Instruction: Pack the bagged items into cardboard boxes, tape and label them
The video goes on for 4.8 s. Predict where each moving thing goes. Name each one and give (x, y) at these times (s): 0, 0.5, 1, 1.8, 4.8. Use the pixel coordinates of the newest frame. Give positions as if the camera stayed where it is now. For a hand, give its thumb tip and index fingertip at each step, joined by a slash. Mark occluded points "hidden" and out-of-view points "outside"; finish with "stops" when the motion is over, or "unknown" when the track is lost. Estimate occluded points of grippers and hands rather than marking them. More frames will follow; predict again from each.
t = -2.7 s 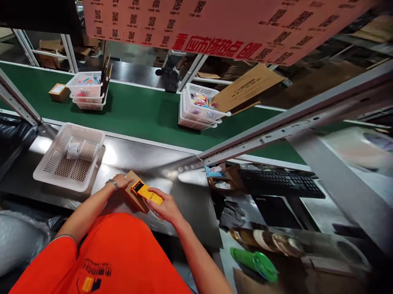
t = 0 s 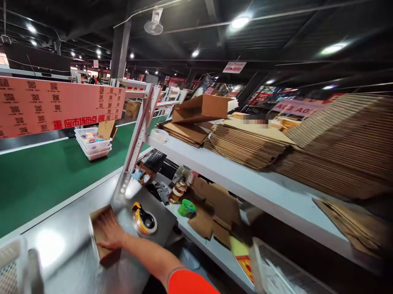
white shipping label: hidden (77, 252) (127, 241) (145, 247) (101, 232)
right hand: (95, 247)/(95, 222) (104, 238)/(99, 245) (156, 252)/(147, 258) (168, 253)/(161, 259) (101, 227)/(101, 217)

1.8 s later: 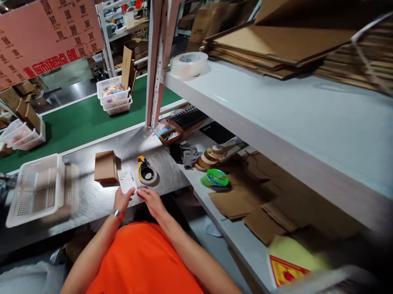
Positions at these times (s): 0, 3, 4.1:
white shipping label: (127, 181) (108, 165) (110, 170)
left hand: (134, 186)/(130, 185) (82, 192)/(82, 193) (66, 204)/(67, 205)
right hand: (136, 189)/(135, 192) (107, 162)/(110, 157) (112, 192)/(118, 185)

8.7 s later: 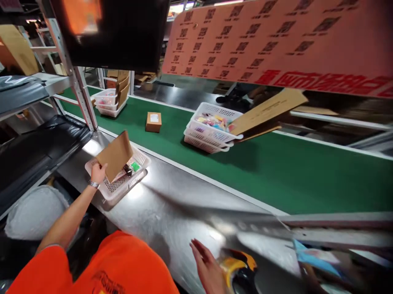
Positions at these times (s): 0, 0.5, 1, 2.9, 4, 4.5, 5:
yellow tape dispenser: (239, 274) (239, 274) (239, 274) (239, 274) (192, 231) (185, 226) (182, 226)
folding brown cardboard carton: (115, 156) (196, 229) (186, 231) (163, 222) (166, 229) (160, 225) (164, 231)
left hand: (108, 164)/(108, 166) (164, 221)/(168, 225) (164, 233)/(167, 220) (155, 206)/(154, 194) (164, 204)/(167, 205) (157, 193)/(157, 191) (167, 199)/(162, 208)
right hand: (190, 244)/(192, 239) (223, 247)/(224, 231) (207, 257)/(212, 241) (179, 227)/(174, 221) (209, 237)/(199, 227) (198, 235)/(186, 227) (187, 240)/(184, 228)

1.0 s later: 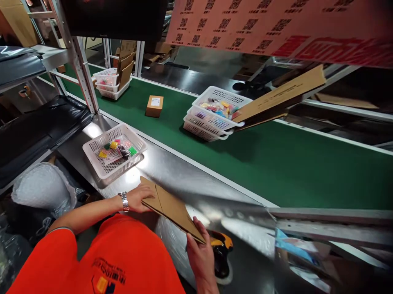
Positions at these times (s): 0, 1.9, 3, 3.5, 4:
yellow tape dispenser: (220, 255) (220, 255) (176, 209) (171, 204) (167, 203)
folding brown cardboard carton: (172, 209) (152, 200) (154, 206) (149, 203) (152, 207)
left hand: (151, 209)/(156, 198) (147, 186)/(147, 176) (155, 185)/(158, 186) (150, 175)/(151, 174) (158, 180)/(153, 188)
right hand: (187, 232)/(196, 220) (166, 206)/(164, 201) (191, 214)/(185, 206) (180, 212)/(172, 205) (169, 215)/(169, 205)

